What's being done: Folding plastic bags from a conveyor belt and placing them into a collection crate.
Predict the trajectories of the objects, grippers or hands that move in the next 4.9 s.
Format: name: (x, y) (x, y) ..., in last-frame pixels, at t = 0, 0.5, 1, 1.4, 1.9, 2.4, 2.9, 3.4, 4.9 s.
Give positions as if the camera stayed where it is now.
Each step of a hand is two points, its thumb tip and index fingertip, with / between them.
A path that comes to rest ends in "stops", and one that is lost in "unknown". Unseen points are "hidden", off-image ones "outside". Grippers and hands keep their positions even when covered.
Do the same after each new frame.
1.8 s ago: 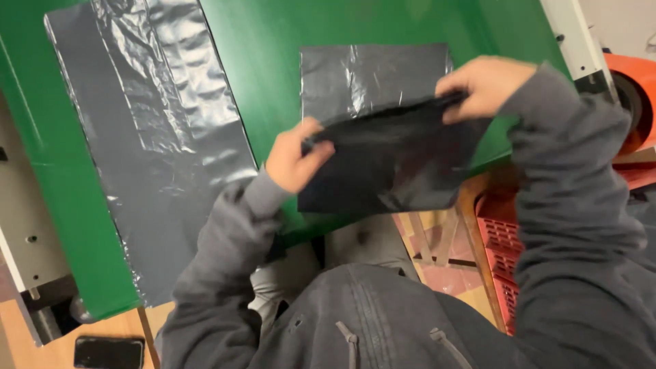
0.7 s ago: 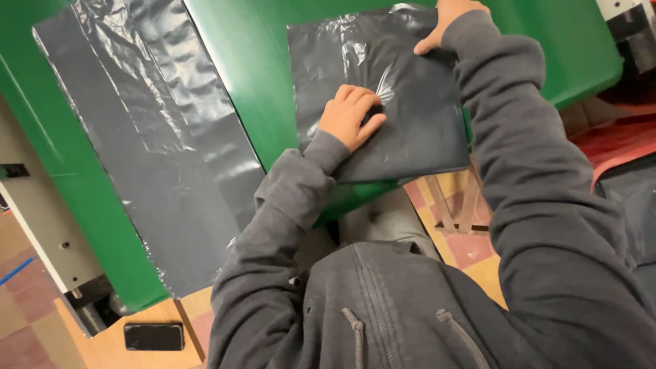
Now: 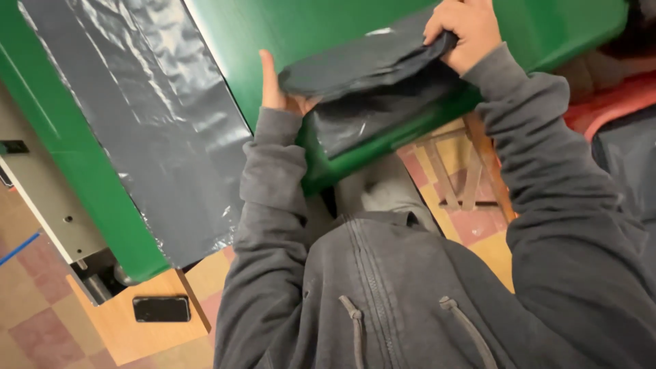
dark gray plastic bag: (374, 82) (352, 87) (364, 85) (380, 66) (362, 18) stops
dark gray plastic bag: (144, 108) (144, 108) (144, 108) (144, 108) (132, 185) (132, 187) (132, 169) (171, 72) (183, 95)
left hand: (263, 57)/(307, 55) (324, 128)/(311, 113) (358, 118)/(345, 120) (337, 67)/(326, 69) (250, 199)/(190, 168) (181, 214)/(177, 207) (171, 245)/(165, 232) (84, 78)/(69, 69) (78, 103)/(140, 87)
right hand: (434, 42)/(429, 38) (381, 103)/(368, 77) (373, 143)/(352, 133) (406, 79)/(400, 68) (269, 187)/(240, 149) (226, 197)/(211, 180) (248, 186)/(241, 173) outside (224, 50)/(194, 40)

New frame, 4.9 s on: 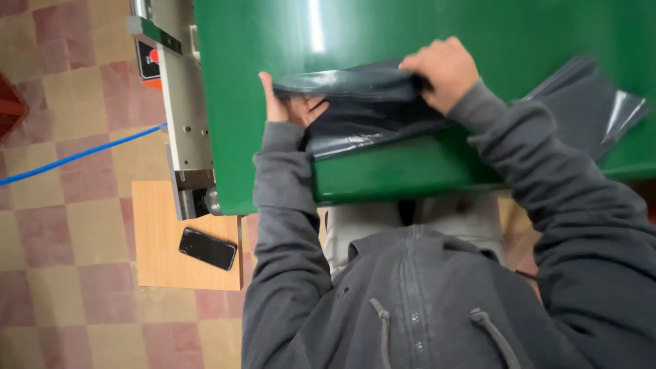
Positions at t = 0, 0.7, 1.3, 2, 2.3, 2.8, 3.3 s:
dark gray plastic bag: (589, 108) (589, 108) (589, 108) (576, 115) (571, 117) (627, 167) hidden
dark gray plastic bag: (364, 108) (401, 127) (438, 108) (593, 109) (588, 111) (641, 165) hidden
left hand: (260, 77)/(315, 80) (375, 169)/(369, 163) (398, 88)/(383, 87) (548, 62)/(535, 61) (551, 69)/(530, 64) (592, 140)/(616, 124) outside
right hand: (423, 80)/(405, 64) (381, 177)/(368, 165) (444, 126)/(437, 121) (632, 92)/(638, 102) (609, 101)/(631, 106) (593, 144)/outside unknown

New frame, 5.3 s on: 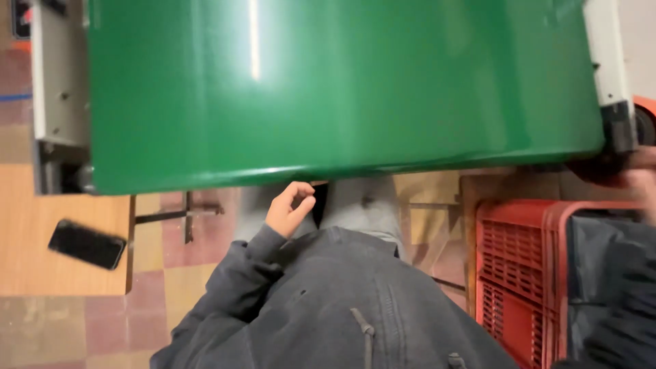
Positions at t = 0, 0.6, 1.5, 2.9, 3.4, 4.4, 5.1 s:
dark gray plastic bag: hidden hidden (423, 84) (390, 52) (394, 57) (395, 83) (405, 97)
left hand: (313, 203)/(312, 193) (323, 207)/(314, 188) (389, 146)/(395, 120) (333, 54)/(317, 64) (334, 67)/(321, 58) (341, 77)/(329, 57) (402, 82)/(394, 103)

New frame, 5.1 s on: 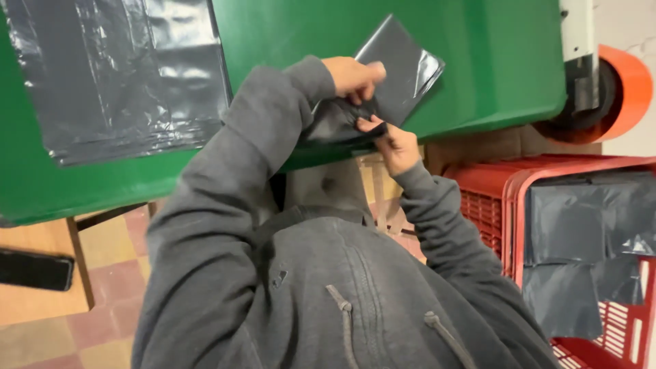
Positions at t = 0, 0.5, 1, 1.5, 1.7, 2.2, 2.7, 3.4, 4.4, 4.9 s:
dark gray plastic bag: (379, 90) (398, 84) (391, 79) (375, 100) stops
dark gray plastic bag: (123, 51) (123, 51) (123, 51) (132, 84) (131, 76) (141, 63) (205, 63) (203, 40) (199, 80) (233, 108)
left hand: (377, 76)/(367, 97) (368, 68)/(353, 66) (357, 66)/(352, 51) (180, 154)/(128, 96) (180, 160)/(128, 99) (113, 167)/(101, 166) (77, 34)/(74, 20) (100, 45)/(81, 20) (146, 136)/(101, 98) (198, 116)/(203, 127)
right hand: (384, 141)/(370, 127) (423, 104)/(420, 98) (340, 100)/(349, 53) (281, 127)/(288, 64) (220, 137)/(190, 90) (214, 140)/(197, 136) (271, 30)/(268, 11) outside (268, 110)/(256, 101) (224, 164)/(211, 151)

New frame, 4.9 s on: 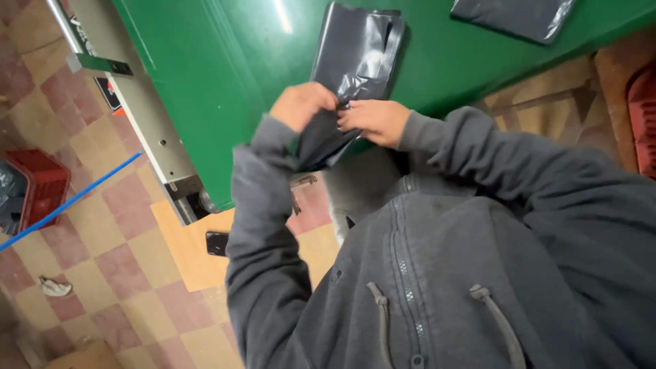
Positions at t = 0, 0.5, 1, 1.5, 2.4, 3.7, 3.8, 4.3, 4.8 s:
dark gray plastic bag: (512, 12) (512, 12) (512, 12) (478, 9) outside outside outside outside hidden
dark gray plastic bag: (348, 82) (358, 50) (466, 22) outside (616, 98) outside outside outside hidden
left hand: (324, 95)/(331, 106) (326, 51)/(311, 61) (430, 17)/outside outside (641, 104)/outside (471, 69)/(465, 61) (472, 71)/(466, 62) (465, 81)/(457, 68) (435, 120)/(426, 116)
right hand: (357, 130)/(343, 123) (386, 74)/(380, 61) (488, 24)/outside outside outside outside outside outside unknown

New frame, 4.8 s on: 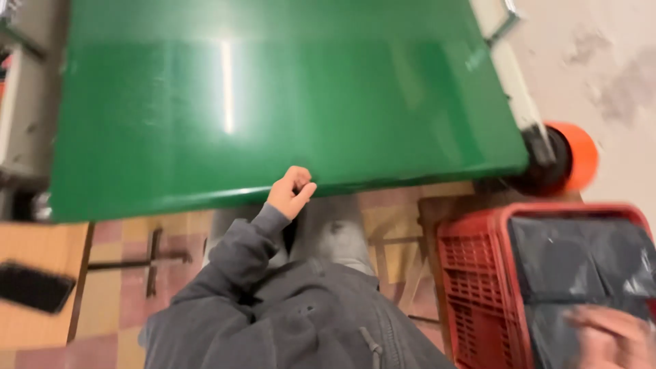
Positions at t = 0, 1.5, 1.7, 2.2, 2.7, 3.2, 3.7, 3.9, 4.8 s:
dark gray plastic bag: hidden (365, 142) (343, 139) (339, 110) (330, 117) (330, 106) (331, 137) (339, 141) (338, 155)
left hand: (313, 186)/(307, 180) (346, 194)/(357, 186) (329, 187)/(336, 174) (287, 85)/(281, 89) (281, 82)/(269, 80) (293, 82)/(316, 93) (275, 120)/(268, 114) (340, 143)/(331, 117) (327, 152)/(321, 174)

